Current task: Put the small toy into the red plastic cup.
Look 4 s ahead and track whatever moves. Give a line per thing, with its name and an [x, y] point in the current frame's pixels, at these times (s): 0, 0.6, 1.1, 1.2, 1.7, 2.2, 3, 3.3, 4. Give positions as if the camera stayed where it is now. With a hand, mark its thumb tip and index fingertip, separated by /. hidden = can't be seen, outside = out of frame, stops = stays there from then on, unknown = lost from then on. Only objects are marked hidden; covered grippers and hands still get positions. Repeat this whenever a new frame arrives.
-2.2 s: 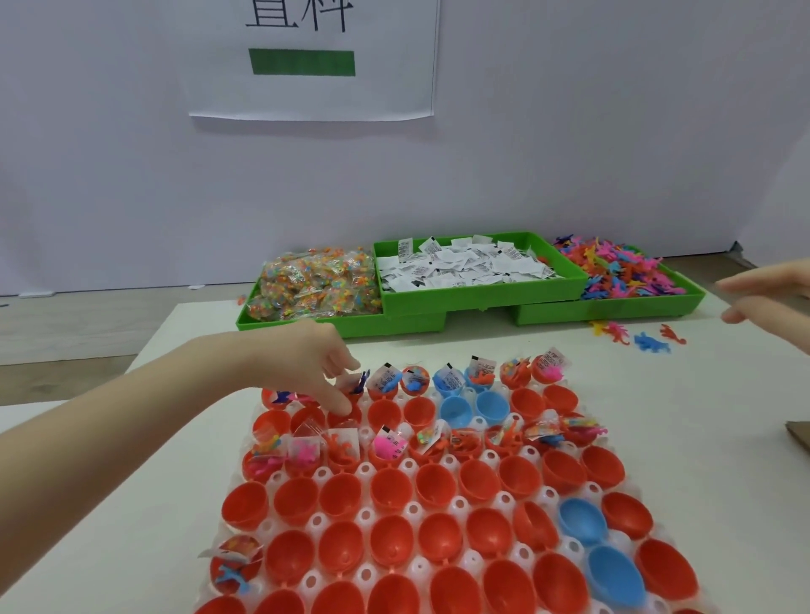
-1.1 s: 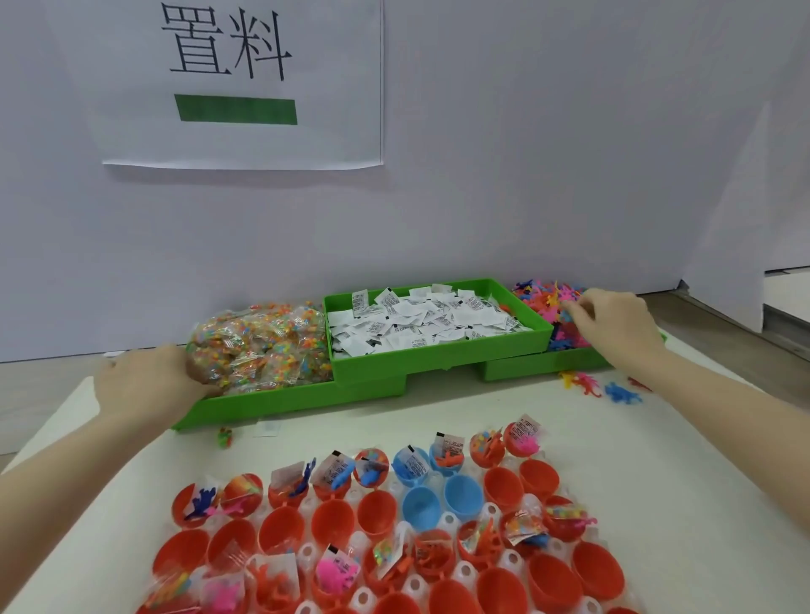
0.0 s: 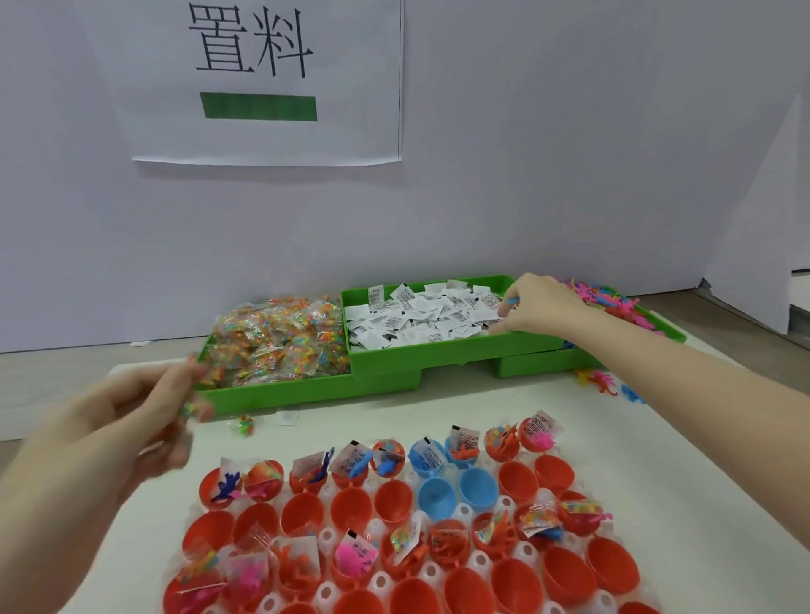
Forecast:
blue toy dinosaur: [511, 301] hidden hidden hidden hidden outside hidden hidden outside

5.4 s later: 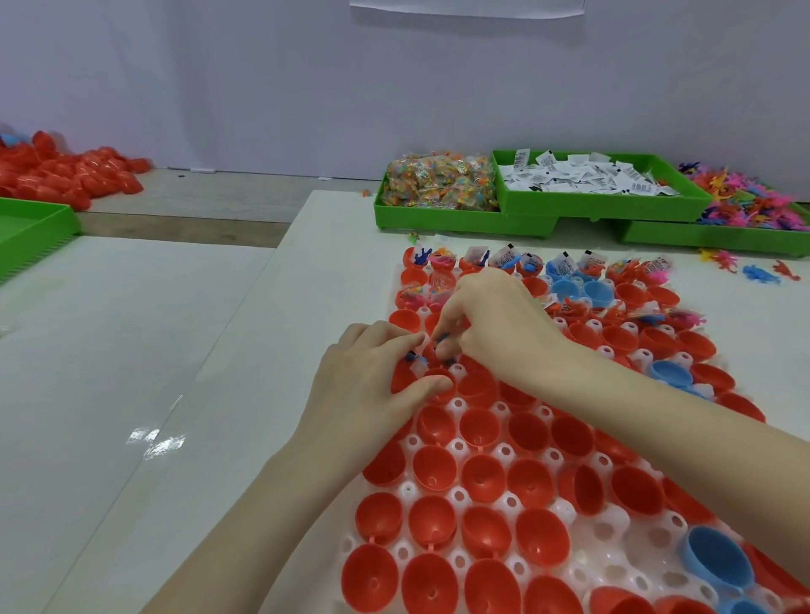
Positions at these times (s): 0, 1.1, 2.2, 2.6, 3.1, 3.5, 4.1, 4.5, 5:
blue toy dinosaur: [444, 338] [432, 346] [440, 351] [438, 354] [435, 358] [432, 351] stops
left hand: [454, 372]/[430, 322] [458, 379]/[433, 333] [458, 374]/[439, 324] [443, 372]/[423, 370] [439, 371]/[416, 355] [441, 305]/[413, 307] [449, 177]/[430, 203] [475, 185]/[438, 169] [467, 185]/[457, 178]
right hand: [431, 337]/[424, 326] [438, 347]/[418, 336] [446, 333]/[431, 333] [422, 338]/[426, 336] [432, 318]/[417, 310] [533, 234]/[529, 244] [711, 224]/[742, 204] [711, 230]/[712, 207] [738, 213]/[730, 215]

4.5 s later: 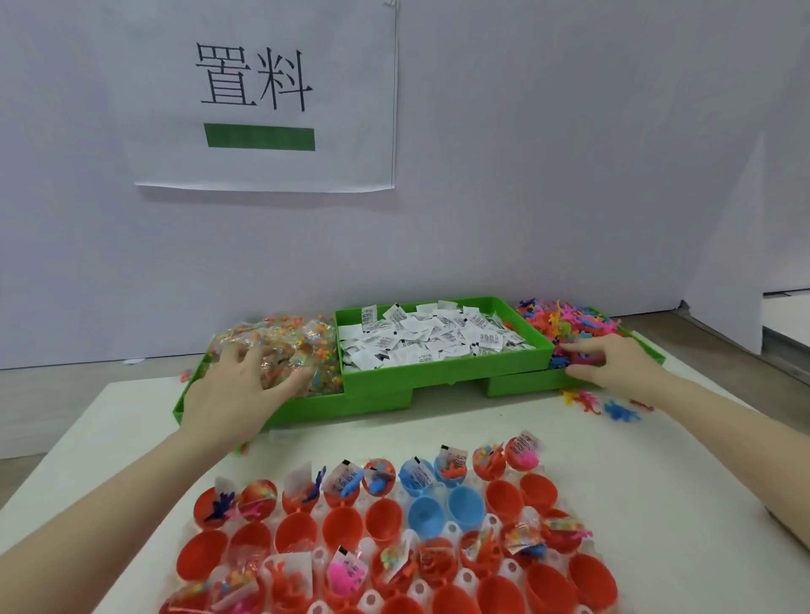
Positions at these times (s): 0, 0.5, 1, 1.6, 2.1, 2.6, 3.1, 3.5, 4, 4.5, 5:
white barcode label: hidden hidden hidden hidden [473, 338] [388, 378] outside outside outside outside outside
clear packet of colorful candy: hidden [277, 367] [249, 358] [253, 382] [133, 540] [206, 591] outside outside outside outside outside
left hand: [308, 365]/[268, 344] [298, 367]/[285, 360] [269, 350]/[266, 346] [286, 374]/[284, 366] [152, 610]/[191, 492] [198, 602]/[239, 563] outside outside outside unknown
right hand: [563, 369]/[556, 343] [579, 351]/[573, 352] [590, 317]/[567, 315] [460, 334]/[481, 341] [461, 329]/[476, 332] [361, 335]/[367, 364] outside [297, 580]/[250, 477] outside/[195, 612] outside outside

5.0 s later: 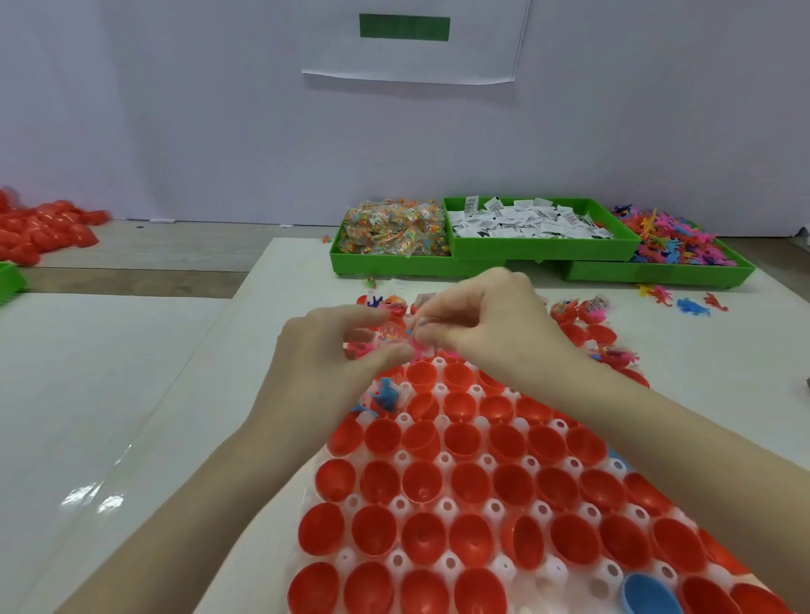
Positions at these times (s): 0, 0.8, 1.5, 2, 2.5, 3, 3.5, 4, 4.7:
pink toy dinosaur: [419, 348] [424, 397] [426, 388] [427, 408] hidden hidden hidden hidden hidden
white barcode label: [416, 334] [420, 388] [419, 383] hidden hidden hidden hidden hidden hidden
clear packet of colorful candy: [410, 334] hidden hidden hidden [417, 401] [425, 404] stops
left hand: [417, 347]/[398, 304] [443, 441]/[418, 444] [436, 435]/[416, 454] [432, 438]/[419, 450] [436, 447]/[424, 447] [378, 385]/[385, 361] [378, 228]/[376, 233] [405, 231]/[390, 227] [395, 189]/[393, 198]
right hand: [414, 331]/[406, 330] [411, 382]/[405, 381] [412, 368]/[412, 374] [428, 384]/[412, 390] [416, 403]/[405, 388] [436, 415]/[423, 384] [676, 234]/[680, 239] [635, 244]/[650, 238] [689, 226]/[681, 210]

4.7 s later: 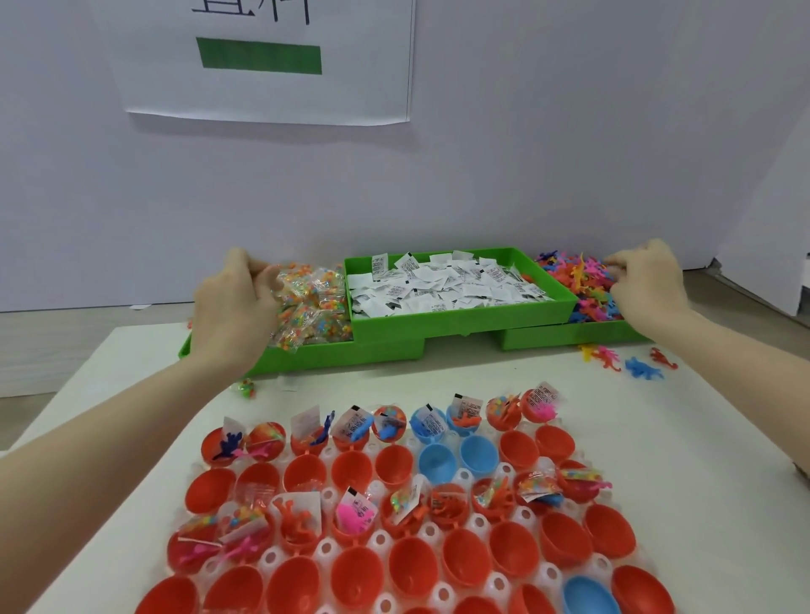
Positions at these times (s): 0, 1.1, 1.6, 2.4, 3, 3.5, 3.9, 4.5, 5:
blue toy animal: hidden hidden hidden hidden hidden outside outside [368, 592] outside
white barcode label: hidden hidden [486, 262] [359, 439] [366, 544] [357, 567] [367, 600] [355, 589] [355, 608]
clear packet of colorful candy: [268, 281] [357, 285] hidden hidden outside outside outside hidden hidden
left hand: [267, 260]/[267, 270] [359, 284]/[363, 285] [356, 294]/[378, 292] [355, 453]/[403, 444] [380, 603]/outside outside outside outside outside
right hand: [624, 275]/[611, 257] [469, 267]/[489, 295] [487, 256]/[486, 271] [323, 394]/[306, 426] [388, 449]/[344, 363] outside [340, 587]/[287, 522] [354, 584]/[349, 595] [358, 600]/[332, 601]

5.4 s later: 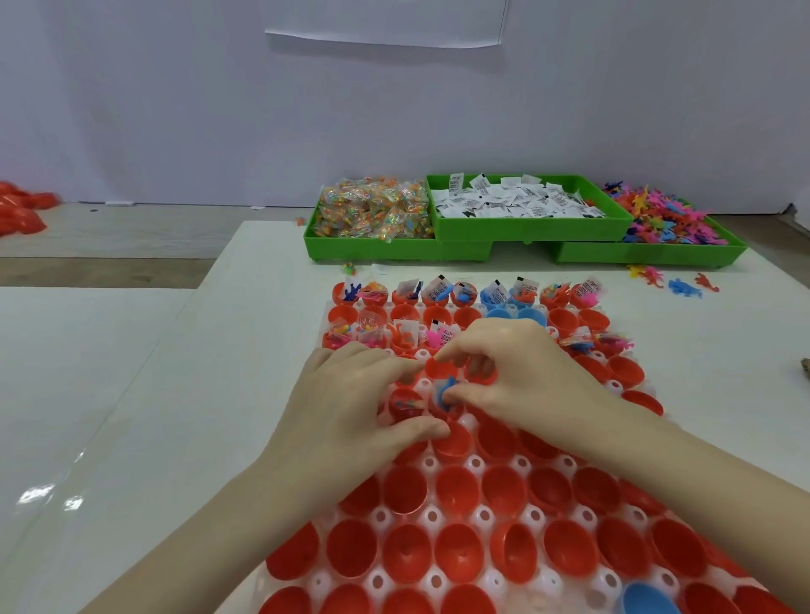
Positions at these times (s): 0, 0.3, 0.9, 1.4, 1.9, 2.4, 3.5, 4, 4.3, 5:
white barcode label: hidden hidden hidden hidden hidden hidden [547, 157] [496, 284] [482, 298] [539, 321]
clear packet of colorful candy: hidden hidden hidden [360, 211] [365, 214] [390, 208] [429, 229] [474, 263] [481, 323] hidden
orange-red toy animal: hidden hidden hidden hidden hidden hidden hidden hidden [591, 278] [540, 301]
left hand: [465, 431]/[436, 367] [391, 302]/[384, 320] [378, 219]/[358, 234] [371, 212]/[354, 201] [368, 214]/[366, 214] [392, 198]/[395, 200] [440, 227]/[446, 236] [501, 253]/[527, 276] [481, 299]/[502, 299] [563, 319]/[563, 335]
right hand: [435, 389]/[425, 360] [495, 337]/[489, 318] [636, 219]/[642, 218] [638, 221]/[649, 220] [682, 195]/[664, 189] [532, 205]/[547, 201] [535, 147]/[547, 155] [473, 268]/[488, 276] [529, 194]/[504, 262] [507, 248]/[483, 235]

